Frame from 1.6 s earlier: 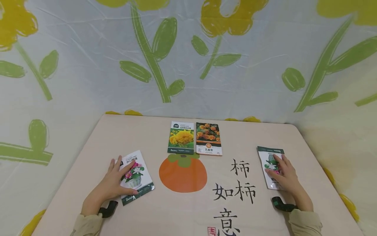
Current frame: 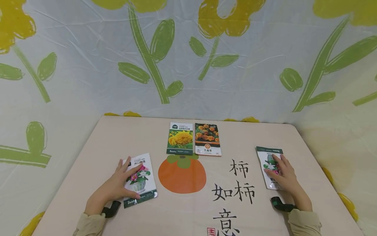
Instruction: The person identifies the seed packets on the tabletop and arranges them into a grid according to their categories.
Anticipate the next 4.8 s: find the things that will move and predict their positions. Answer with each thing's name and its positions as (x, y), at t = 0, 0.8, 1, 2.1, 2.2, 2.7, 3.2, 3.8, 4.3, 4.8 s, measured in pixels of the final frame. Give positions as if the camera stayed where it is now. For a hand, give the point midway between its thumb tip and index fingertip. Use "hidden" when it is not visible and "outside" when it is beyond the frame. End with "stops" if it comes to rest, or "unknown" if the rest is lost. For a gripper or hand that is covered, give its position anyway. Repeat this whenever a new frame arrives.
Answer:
white and green lotus seed packet: (138, 180) (143, 180) (143, 181) hidden hidden (150, 182) (154, 182) (160, 183) stops

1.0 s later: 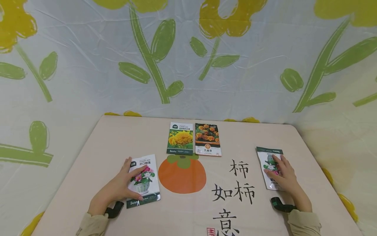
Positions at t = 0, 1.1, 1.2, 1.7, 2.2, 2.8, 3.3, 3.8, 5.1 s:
white and green lotus seed packet: (143, 180) hidden hidden (150, 182) (154, 182) (160, 182) (160, 183) (161, 183) (169, 184)

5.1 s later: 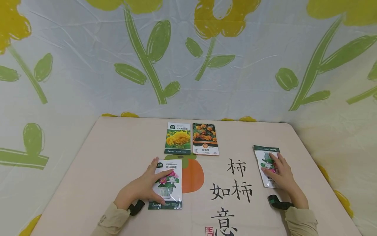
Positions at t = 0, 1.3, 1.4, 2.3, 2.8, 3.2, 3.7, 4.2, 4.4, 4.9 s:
white and green lotus seed packet: (167, 184) (174, 184) (174, 184) (176, 182) stops
white and green lotus seed packet: (271, 167) (271, 167) (271, 167) (271, 167) (271, 167) (271, 167) (271, 167) (267, 168) (265, 168) (263, 169)
left hand: (176, 186) (183, 186) (184, 186) (182, 181) stops

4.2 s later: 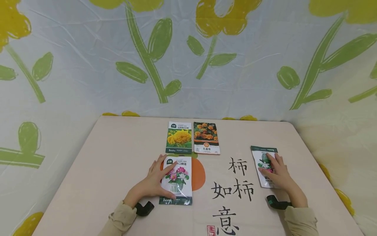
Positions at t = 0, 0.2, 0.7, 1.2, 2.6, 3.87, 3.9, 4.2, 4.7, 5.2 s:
white and green lotus seed packet: (268, 167) (267, 167) (265, 168) (263, 169) (253, 177) (247, 181) (247, 181) (247, 181) stops
right hand: (269, 162) (269, 162) (267, 162) (264, 164) (253, 172) (248, 177) (248, 177) (247, 178) (245, 182) (244, 185)

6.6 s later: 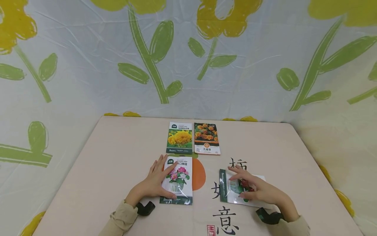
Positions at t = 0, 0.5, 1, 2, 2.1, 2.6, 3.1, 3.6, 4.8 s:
white and green lotus seed packet: (245, 188) (245, 188) (245, 188) (241, 186) (240, 185) (238, 181) (236, 180) (234, 181) (229, 185)
right hand: (241, 186) (256, 175) (253, 186) (246, 184) (246, 183) (243, 179) (240, 177) (239, 177) (233, 182)

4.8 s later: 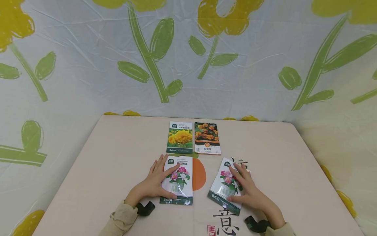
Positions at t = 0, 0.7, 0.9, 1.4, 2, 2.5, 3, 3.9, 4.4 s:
white and green lotus seed packet: (230, 185) (227, 186) (228, 186) (227, 185) (223, 183) (219, 182) (215, 181) (212, 180) hidden
right hand: (234, 182) (231, 183) (231, 183) (230, 183) (226, 182) (223, 181) (219, 180) (215, 178) unknown

